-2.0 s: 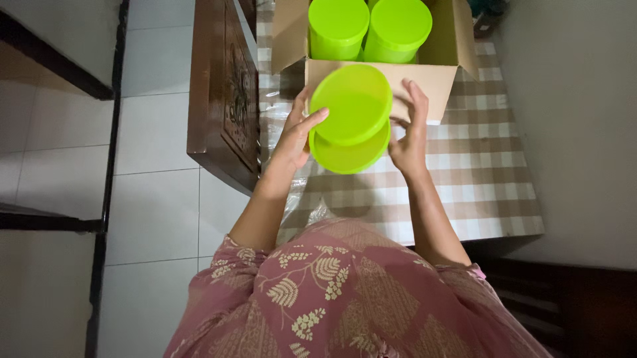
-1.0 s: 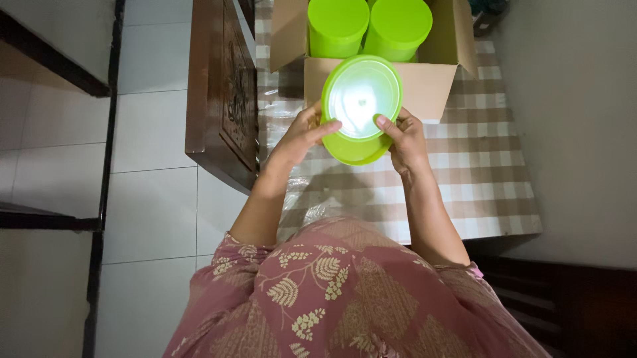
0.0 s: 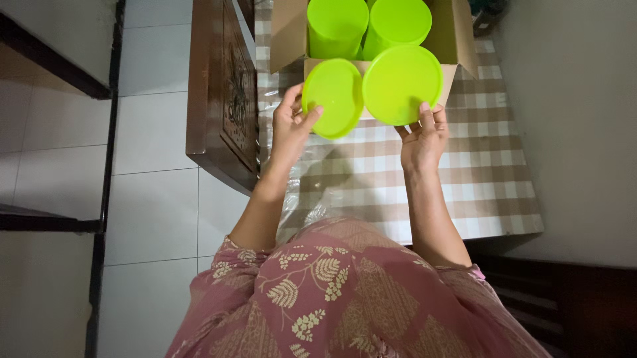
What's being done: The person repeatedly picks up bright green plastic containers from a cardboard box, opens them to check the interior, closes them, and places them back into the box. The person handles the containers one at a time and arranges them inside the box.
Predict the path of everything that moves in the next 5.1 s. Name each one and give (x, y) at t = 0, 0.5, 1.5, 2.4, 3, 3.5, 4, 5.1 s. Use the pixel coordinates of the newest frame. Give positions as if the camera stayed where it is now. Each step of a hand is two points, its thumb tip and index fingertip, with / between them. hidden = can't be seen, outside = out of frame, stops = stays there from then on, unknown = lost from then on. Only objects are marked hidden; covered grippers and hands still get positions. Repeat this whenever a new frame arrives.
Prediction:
round green plastic lid: (402, 85) (386, 86) (401, 77) (383, 96) (370, 101) (358, 107) (355, 111) (359, 103)
round green plastic lid: (332, 98) (339, 88) (356, 109) (340, 99) (344, 111) (347, 114) (351, 119) (322, 104)
left hand: (321, 108)/(312, 83) (354, 131)/(354, 105) (326, 106)/(327, 102) (311, 98)/(311, 88) (318, 100)/(320, 89) (324, 99)/(322, 84) (308, 95)/(329, 90) (329, 108)/(313, 77)
right hand: (426, 104)/(424, 107) (397, 114)/(402, 104) (406, 111)/(414, 97) (393, 117)/(398, 103) (394, 115)/(384, 101) (370, 130)/(381, 106) (373, 143)/(367, 138) (392, 120)/(399, 98)

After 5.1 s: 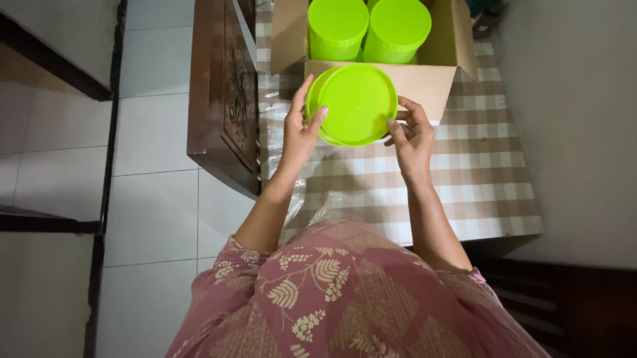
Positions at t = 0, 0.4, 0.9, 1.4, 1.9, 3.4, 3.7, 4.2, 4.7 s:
round green plastic lid: (358, 103) (356, 106) (356, 108) (360, 113) (362, 116) (351, 122) (352, 124) (350, 121) (374, 109)
round green plastic lid: (320, 104) (319, 106) (316, 105) (309, 98) (308, 97) (338, 114) (349, 122) (351, 131) (374, 116)
left hand: (328, 108)/(312, 77) (327, 109)/(312, 79) (316, 104)/(308, 79) (284, 94)/(279, 75) (279, 94)/(276, 75) (324, 107)/(321, 85) (322, 106)/(330, 91) (315, 106)/(325, 100) (342, 128)/(336, 95)
right hand: (391, 120)/(398, 98) (388, 123)/(394, 102) (390, 124)/(394, 102) (396, 121)/(396, 104) (397, 119)/(398, 104) (391, 117)/(384, 107) (389, 119)/(388, 110) (370, 148)/(369, 121) (394, 124)/(391, 117)

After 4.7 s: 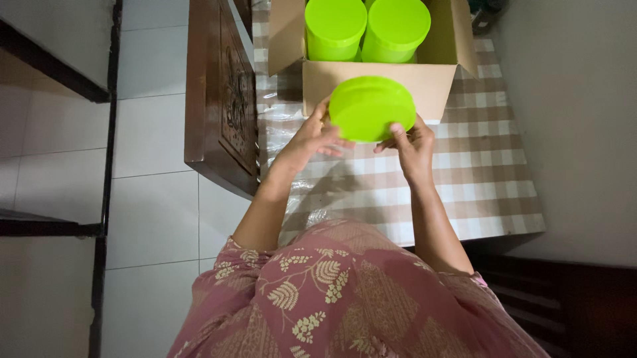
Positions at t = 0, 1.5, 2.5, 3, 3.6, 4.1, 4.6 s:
round green plastic lid: (372, 106) outside outside outside outside outside outside
round green plastic lid: (372, 113) outside outside outside outside outside outside
left hand: (340, 126)/(334, 92) (397, 52)/(408, 11) (391, 58)/(393, 24) (390, 57)/(393, 24) (388, 62)/(391, 28) (390, 71)/(376, 30) (385, 85)/(374, 39)
right hand: (393, 121)/(390, 114) (481, 15)/(495, 8) (431, 5)/outside (434, 0)/outside outside (459, 4)/outside (440, 12)/outside

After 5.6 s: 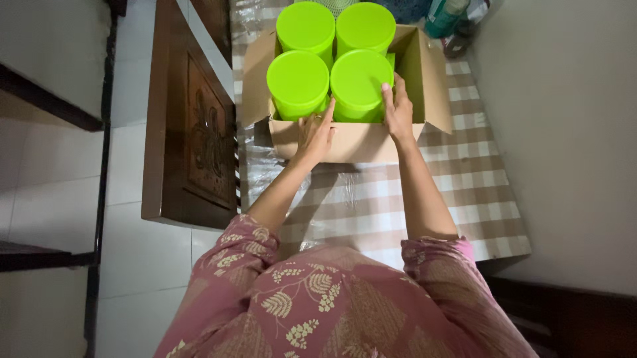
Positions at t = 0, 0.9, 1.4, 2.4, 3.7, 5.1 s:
green lidded plastic container: (361, 86) (361, 86) (361, 86) (361, 86) (361, 86) (364, 58)
left hand: (333, 132)/(331, 99) (336, 177)/(316, 143) (338, 168)/(322, 132) (330, 134)/(322, 97) (333, 113)/(323, 78) (338, 118)/(307, 80)
right hand: (386, 84)/(392, 71) (365, 146)/(383, 116) (345, 162)/(367, 129) (336, 131)/(354, 95) (358, 71)/(379, 41) (411, 81)/(408, 44)

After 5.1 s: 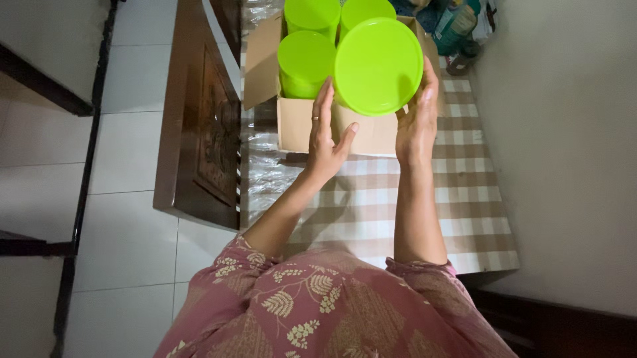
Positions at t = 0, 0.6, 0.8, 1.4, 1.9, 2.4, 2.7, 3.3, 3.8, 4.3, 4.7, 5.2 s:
green lidded plastic container: (377, 70) (381, 98) (372, 101) (384, 111) (359, 121) (363, 119) (365, 117) (348, 117) (338, 120) (348, 122) (368, 119) (355, 123)
left hand: (355, 122)/(329, 84) (355, 142)/(341, 107) (351, 147)/(325, 96) (346, 146)/(338, 113) (324, 122)/(301, 90) (320, 144)/(318, 98) (327, 141)/(286, 94) (329, 137)/(316, 110) (319, 139)/(299, 101) (315, 130)/(311, 95) (350, 147)/(329, 101) (326, 133)/(279, 93)
right hand: (430, 92)/(425, 59) (456, 122)/(441, 78) (435, 143)/(434, 91) (454, 129)/(451, 85) (437, 131)/(408, 104) (419, 142)/(416, 99) (398, 143)/(456, 98) (401, 142)/(451, 98) (395, 143)/(436, 100) (388, 150)/(416, 111) (419, 131)/(435, 109) (411, 143)/(435, 106)

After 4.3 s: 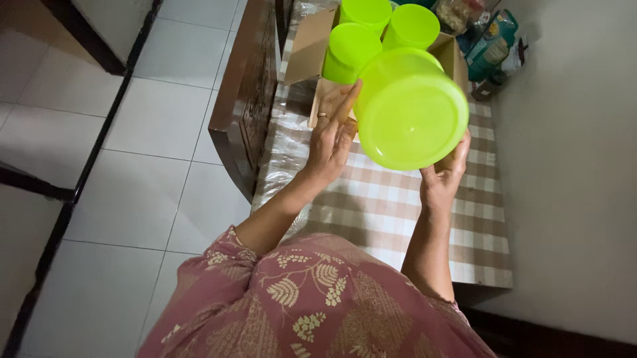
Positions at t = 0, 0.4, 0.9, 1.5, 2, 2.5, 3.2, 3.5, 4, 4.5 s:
green lidded plastic container: (411, 109) (422, 111) (403, 113) (403, 116) (402, 117) (400, 119) (402, 125) stops
left hand: (353, 122)/(356, 89) (382, 146)/(372, 99) (362, 128)/(324, 83) (362, 128)/(332, 88) (358, 123)/(340, 84) (352, 120)/(329, 81) (351, 123)/(344, 93) (346, 124)/(335, 89) (350, 122)/(331, 88) (349, 128)/(350, 94)
right hand: (416, 156)/(447, 125) (448, 144)/(465, 127) (440, 153)/(467, 124) (436, 154)/(476, 126) (439, 153)/(473, 124) (437, 147)/(444, 123) (430, 164)/(494, 127) (427, 167)/(449, 122) (427, 155)/(462, 123) (432, 163)/(496, 129)

